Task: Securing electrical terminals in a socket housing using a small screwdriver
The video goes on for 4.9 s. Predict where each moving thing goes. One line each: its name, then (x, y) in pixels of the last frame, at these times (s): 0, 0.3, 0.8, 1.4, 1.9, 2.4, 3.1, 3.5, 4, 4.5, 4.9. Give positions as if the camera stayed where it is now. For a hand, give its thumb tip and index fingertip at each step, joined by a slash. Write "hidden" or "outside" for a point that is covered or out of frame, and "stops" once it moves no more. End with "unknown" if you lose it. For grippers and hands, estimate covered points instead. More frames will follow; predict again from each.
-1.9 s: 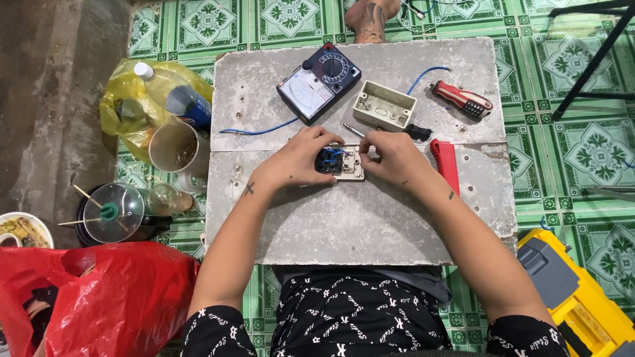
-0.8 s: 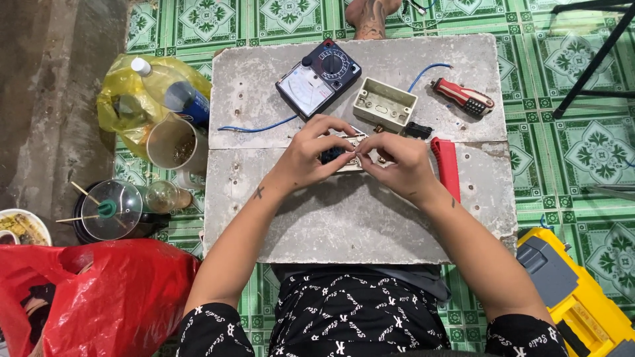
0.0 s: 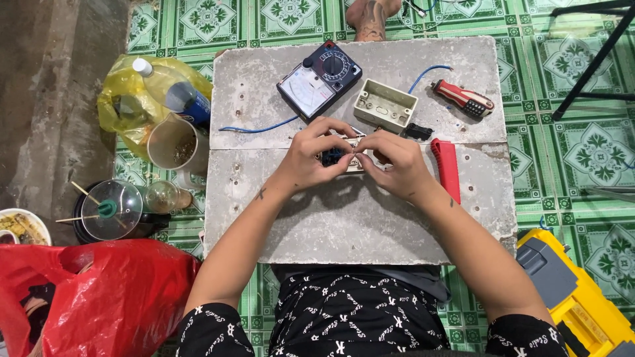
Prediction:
white socket plate with blue wires: (340, 157) (341, 157) (342, 155) (342, 154) (341, 153) (340, 152) (342, 155) (342, 153) (346, 151) stops
left hand: (353, 154)/(351, 153) (352, 155)/(351, 155) (334, 171)/(350, 114) (334, 170)/(351, 123) (334, 170)/(347, 130) (333, 169)/(346, 131) (335, 169)/(339, 140) (335, 170)/(338, 140) (334, 166)/(338, 139) (337, 164)/(341, 137) (337, 165)/(343, 135)
right hand: (359, 149)/(358, 152) (357, 150)/(357, 152) (359, 171)/(360, 167) (355, 169)/(357, 163) (351, 166)/(355, 161) (349, 165)/(352, 162) (354, 175)/(352, 162) (354, 175)/(353, 162) (362, 168)/(360, 160) (447, 118)/(441, 113) (442, 122)/(439, 122)

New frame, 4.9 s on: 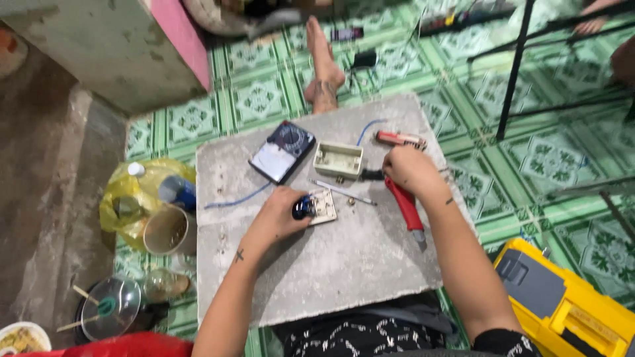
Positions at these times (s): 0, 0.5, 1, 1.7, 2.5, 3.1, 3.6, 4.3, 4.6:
right hand: (390, 170)/(388, 170) (380, 166)/(381, 160) (348, 183)/(342, 180) (313, 219)/(313, 219) (315, 217)/(316, 218) (315, 219)/(314, 218) (322, 217)/(320, 213) (321, 223)/(318, 219) (320, 223)/(318, 217)

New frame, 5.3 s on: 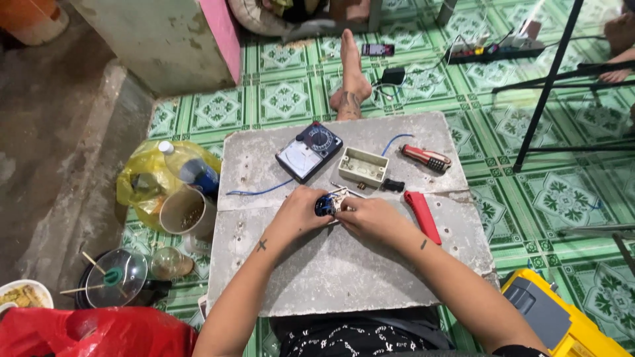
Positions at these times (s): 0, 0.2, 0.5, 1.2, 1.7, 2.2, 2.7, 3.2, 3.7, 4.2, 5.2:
right hand: (345, 223)/(342, 218) (345, 221)/(342, 218) (342, 220)/(344, 218) (344, 221)/(342, 218) (343, 221)/(343, 219) (345, 219)/(343, 217) (342, 219)/(342, 216) (342, 220)/(343, 214) (370, 203)/(364, 195) (376, 208)/(373, 205) (377, 223)/(377, 221)

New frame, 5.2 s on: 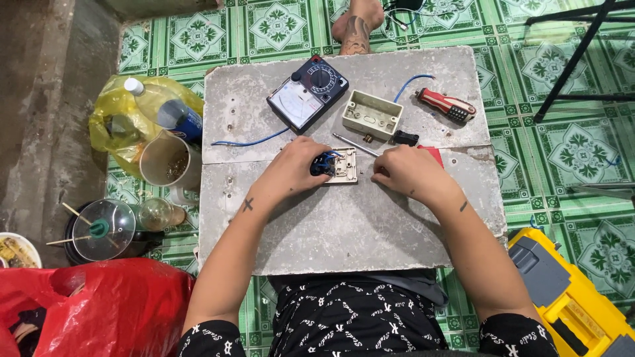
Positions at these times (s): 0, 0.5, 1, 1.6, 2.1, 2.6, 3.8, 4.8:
small metal terminal piece: (376, 173) (360, 171) (353, 170) (344, 166) (340, 169) hidden hidden hidden
right hand: (380, 177)/(381, 174) (366, 174)/(364, 169) (357, 174)/(358, 169) (352, 168)/(346, 163) (347, 174)/(342, 171) (345, 174)/(341, 172) (342, 178)/(342, 173) (349, 171)/(340, 168)

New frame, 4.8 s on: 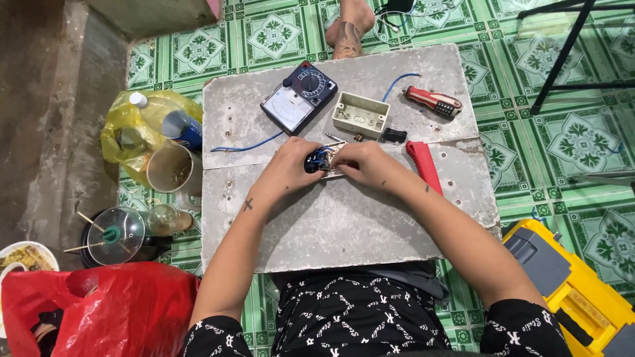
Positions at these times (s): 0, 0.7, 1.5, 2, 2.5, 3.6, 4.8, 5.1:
thin metal screwdriver shaft: (337, 140) (352, 146) (358, 125) (347, 140) (345, 145) (335, 154) (335, 152) (334, 159)
left hand: (320, 177)/(321, 149) (327, 172)/(326, 136) (327, 173)/(327, 140) (326, 173)/(327, 142) (325, 176)/(327, 142) (324, 176)/(326, 147) stops
right hand: (342, 169)/(333, 167) (363, 152)/(369, 151) (357, 141)/(355, 127) (344, 144)/(340, 139) (342, 149)/(339, 143) (327, 160)/(323, 153) (328, 157)/(327, 157) (323, 164)/(325, 159)

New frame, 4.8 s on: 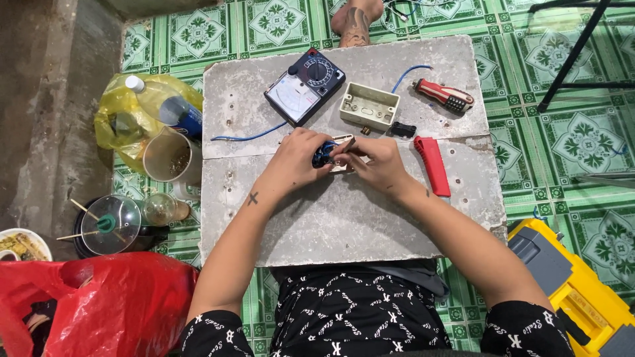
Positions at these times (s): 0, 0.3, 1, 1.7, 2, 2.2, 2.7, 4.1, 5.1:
thin metal screwdriver shaft: (344, 149) (343, 156) (344, 156) (344, 155) (344, 157) (344, 163) (344, 159) stops
right hand: (335, 153)/(334, 153) (329, 160)/(331, 155) (330, 160)/(329, 157) (332, 159)/(330, 157) (335, 160)/(333, 161) (329, 166)/(332, 165) (334, 160)/(337, 160) stops

